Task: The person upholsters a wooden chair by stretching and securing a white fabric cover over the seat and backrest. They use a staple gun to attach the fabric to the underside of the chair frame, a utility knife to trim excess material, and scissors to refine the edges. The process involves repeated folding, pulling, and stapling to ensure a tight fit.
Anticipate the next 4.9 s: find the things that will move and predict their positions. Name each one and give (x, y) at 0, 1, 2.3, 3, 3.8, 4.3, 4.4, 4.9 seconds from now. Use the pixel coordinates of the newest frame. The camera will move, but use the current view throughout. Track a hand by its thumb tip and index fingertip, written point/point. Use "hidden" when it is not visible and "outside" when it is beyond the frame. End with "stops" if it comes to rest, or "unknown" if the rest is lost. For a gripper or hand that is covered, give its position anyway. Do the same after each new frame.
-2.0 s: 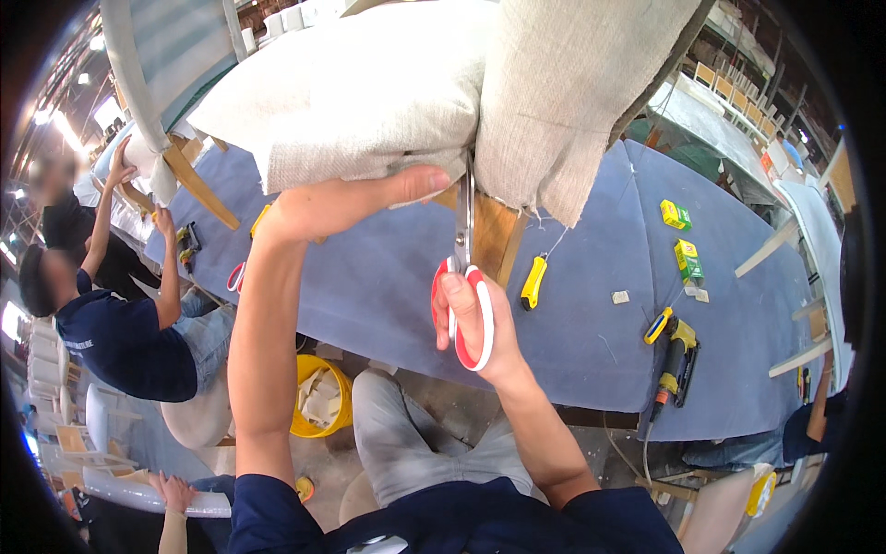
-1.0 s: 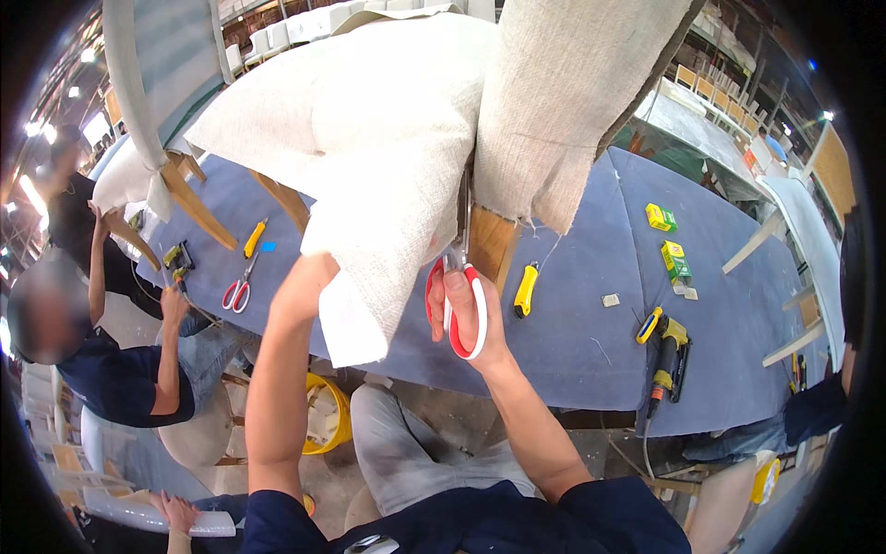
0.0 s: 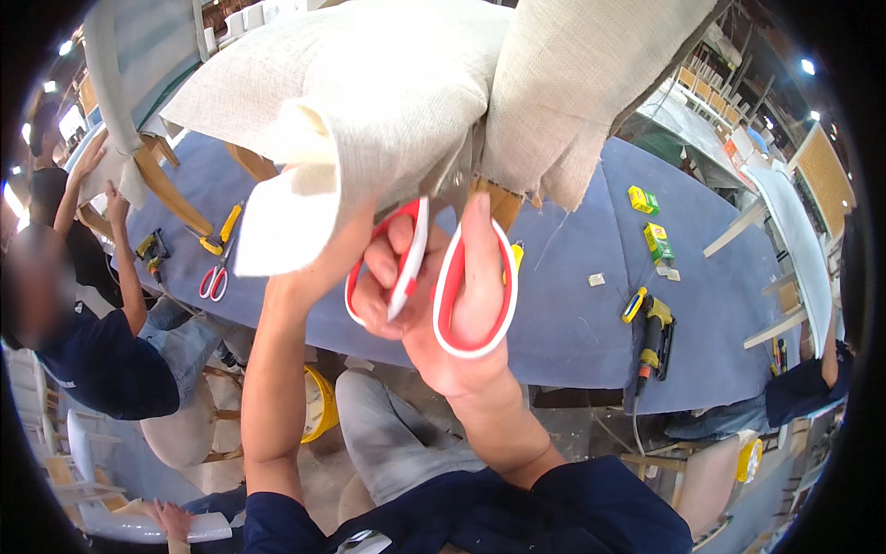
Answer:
red and white scissors: (440, 242) (473, 374) (450, 359) (437, 321) (409, 250) (409, 269) (419, 332) (568, 317)
white fabric seat cover: (360, 104) (440, 158) (467, 189) (429, 144) (388, 104) (378, 109) (380, 121) (373, 147)
fabric offcut: hidden hidden (558, 270) (558, 270) (558, 270) (558, 270) (558, 270) (441, 317)
left hand: (374, 167)/(368, 150) (496, 287)/(478, 266) (446, 329)/(445, 337) (414, 337)/(413, 330) (364, 331)/(369, 310) (359, 318)/(357, 299) (375, 320)/(367, 306) (442, 319)/(437, 309)
right hand: (490, 190)/(410, 256) (518, 391)/(429, 382) (480, 383)/(416, 382) (452, 338)/(408, 349) (408, 259)/(384, 293) (409, 286)/(388, 325) (414, 345)/(406, 359) (580, 340)/(587, 326)

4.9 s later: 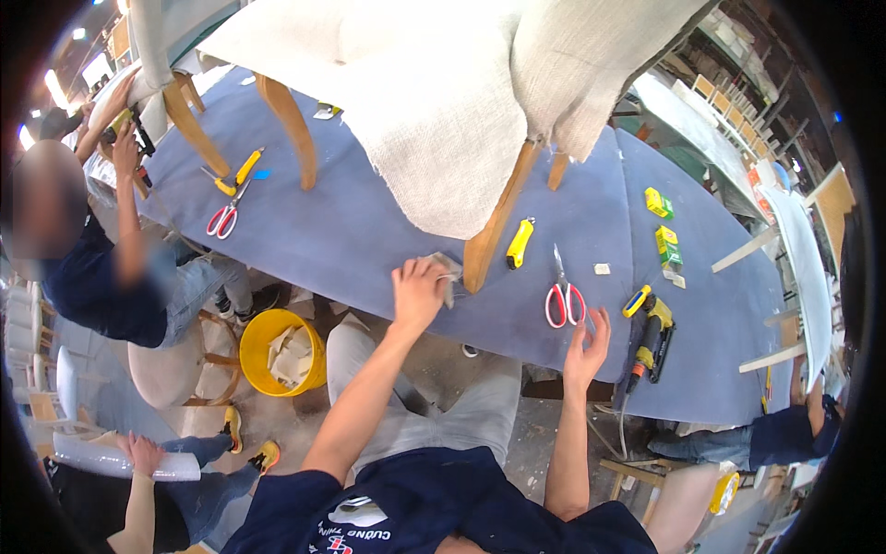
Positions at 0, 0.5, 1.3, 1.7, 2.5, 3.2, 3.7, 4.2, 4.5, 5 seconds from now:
upholstered wooden chair: (512, 76) (512, 76) (500, 71) (575, 118) (617, 117) stops
white fabric seat cover: (401, 90) (401, 90) (389, 48) (442, 95) (430, 109) (450, 62) (418, 54) (418, 48) (408, 45) (419, 107)
yellow utility knife: (519, 242) (520, 237) (629, 280) stops
left hand: (444, 283)/(440, 272) (249, 323)/(248, 315) (254, 105)/(277, 100) (269, 201)/(228, 180) (629, 78)/(616, 88) (610, 228)/(621, 205) (648, 203)/(638, 175) (600, 116)/(602, 119) (609, 149)/(605, 149) (613, 63)/(609, 89)
right hand: (579, 324)/(588, 312) (507, 257)/(514, 243) (525, 288)/(521, 282) (538, 275)/(542, 255) (592, 244)/(589, 232) (580, 266)/(598, 248) (601, 227)/(616, 235) (594, 264)/(593, 271) (593, 281)/(588, 285) (598, 262)/(589, 269)

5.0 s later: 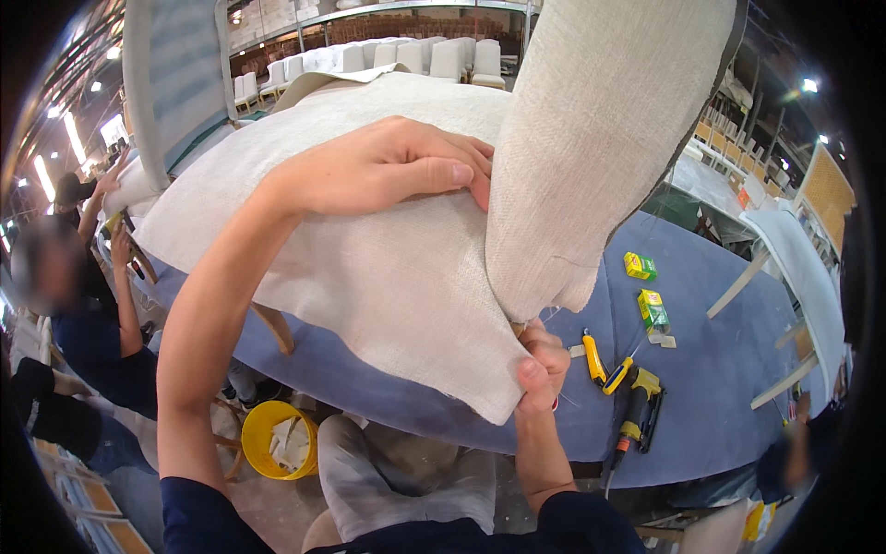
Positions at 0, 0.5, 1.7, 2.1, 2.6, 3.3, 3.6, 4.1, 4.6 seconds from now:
white fabric seat cover: (353, 235) (363, 209) (382, 219) (385, 215) (391, 209) (370, 229) (376, 224) (368, 232) (345, 239)
left hand: (470, 179)/(488, 200) (462, 348)/(464, 276) (477, 352)/(487, 299) (488, 366)/(503, 310) (505, 377)/(512, 317) (531, 376)/(514, 315) (533, 334)/(534, 307) (545, 317)/(543, 304) (554, 318)/(547, 295)
right hand: (516, 368)/(520, 370) (536, 362)/(526, 374) (492, 348)/(531, 332) (506, 337)/(521, 342) (526, 353)/(511, 355) (549, 352)/(546, 325) (529, 344)/(542, 332) (553, 312)/(542, 327) (624, 390)/(653, 372)

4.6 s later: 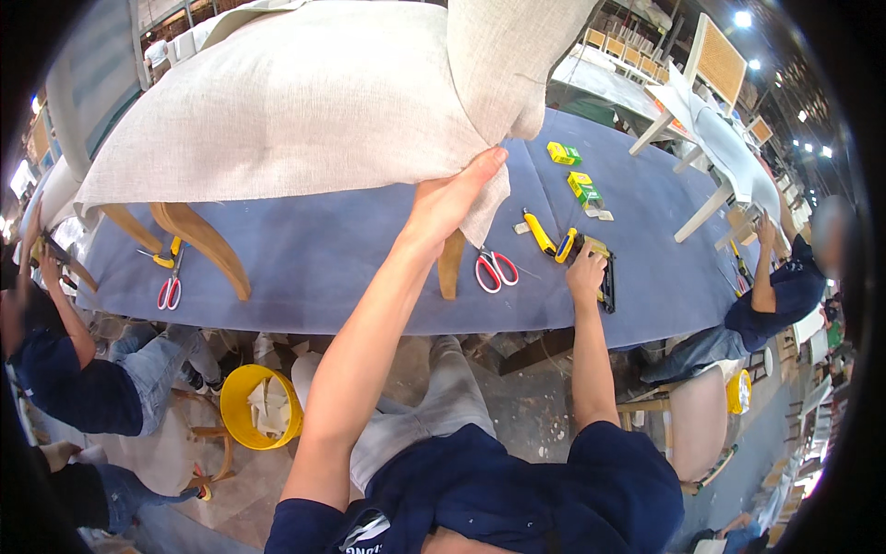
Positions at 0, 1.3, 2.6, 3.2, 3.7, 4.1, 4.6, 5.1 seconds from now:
white fabric seat cover: (305, 111) (309, 108) (328, 113) (303, 107) (290, 101) (292, 94) (307, 89) (290, 96)
yellow and black staple gun: (595, 270) (500, 198) (578, 263) (599, 263) stops
yellow-handled screwdriver: (566, 244) (566, 244) (566, 244) (557, 234) (568, 225) (512, 274) (519, 278) (511, 262)
left hand: (503, 151)/(487, 148) (499, 164)/(493, 165) (406, 300)/(416, 292) (452, 208)/(464, 181) (450, 161)/(456, 148) (447, 155)/(457, 153) (453, 155)/(464, 153) (444, 156)/(455, 154)
right hand: (570, 259)/(593, 239) (475, 241)/(481, 213) (567, 280)/(585, 272) (547, 238)/(566, 232) (552, 236)/(546, 234) (500, 298)/(487, 299) (506, 297)/(483, 303) (502, 287)/(478, 294)

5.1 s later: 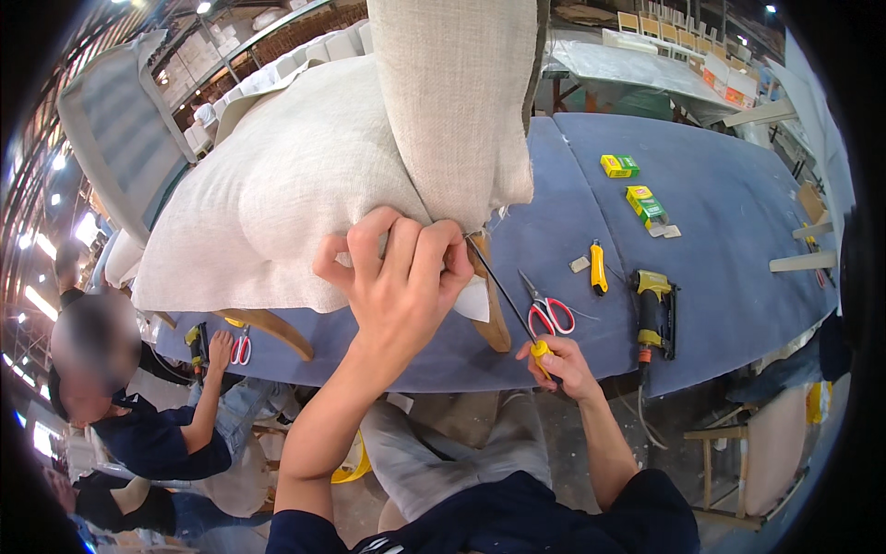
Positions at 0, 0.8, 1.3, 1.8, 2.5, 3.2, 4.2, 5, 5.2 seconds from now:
yellow-handled screwdriver: (536, 343) (578, 312) (580, 268) (621, 292) (615, 259) stops
left hand: (440, 242)/(444, 245) (450, 247)/(444, 234) (462, 249)/(446, 222) (448, 320)/(438, 312) (336, 173)/(346, 134) (400, 250)/(448, 218) (449, 267)/(448, 247) (408, 165)/(415, 173) (439, 199)/(435, 204)
right hand: (543, 356)/(523, 360) (572, 320)/(584, 302) (579, 270)/(589, 259) (601, 282)/(610, 268) (421, 363)/(413, 333) (451, 336)/(457, 275) (555, 309)/(550, 276) (527, 250)/(536, 247) (559, 255)/(547, 241)

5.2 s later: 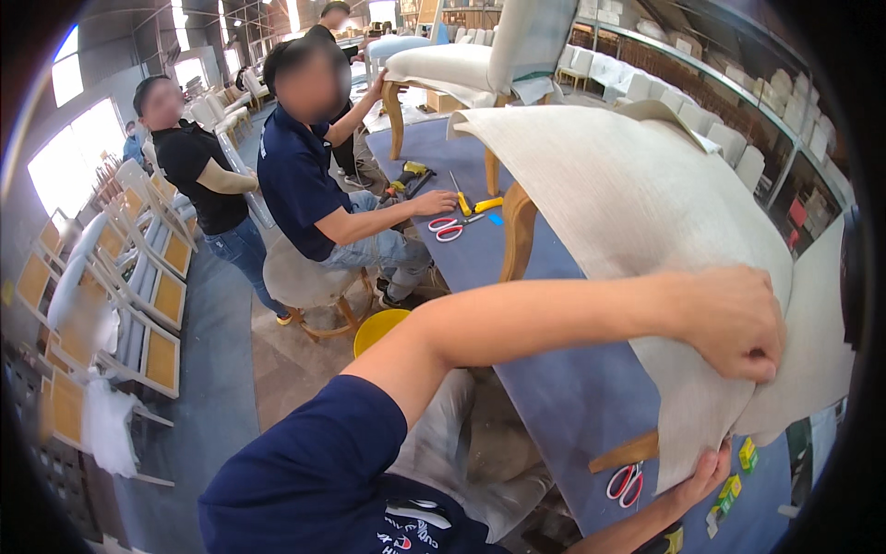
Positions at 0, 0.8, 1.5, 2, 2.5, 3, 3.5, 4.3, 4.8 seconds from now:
white fabric seat cover: (651, 229) (643, 197) (667, 224) (707, 242) (696, 246) (705, 235) (663, 266) (682, 253) (686, 259)
left hand: (755, 372)/(746, 367) (763, 334)/(765, 314) (769, 342)/(761, 345) (710, 357)/(742, 331) (682, 421)/(717, 406) (736, 328)/(750, 349) (758, 296)/(764, 320) (745, 408)/(759, 335) (655, 416)/(682, 390)
right hand: (712, 456)/(712, 439) (736, 433)/(727, 427) (705, 452)/(703, 454) (705, 426)/(693, 435) (704, 435)/(690, 437) (701, 444)/(682, 449) (692, 472)/(695, 450) (696, 457)/(690, 445) (708, 437)/(692, 439)

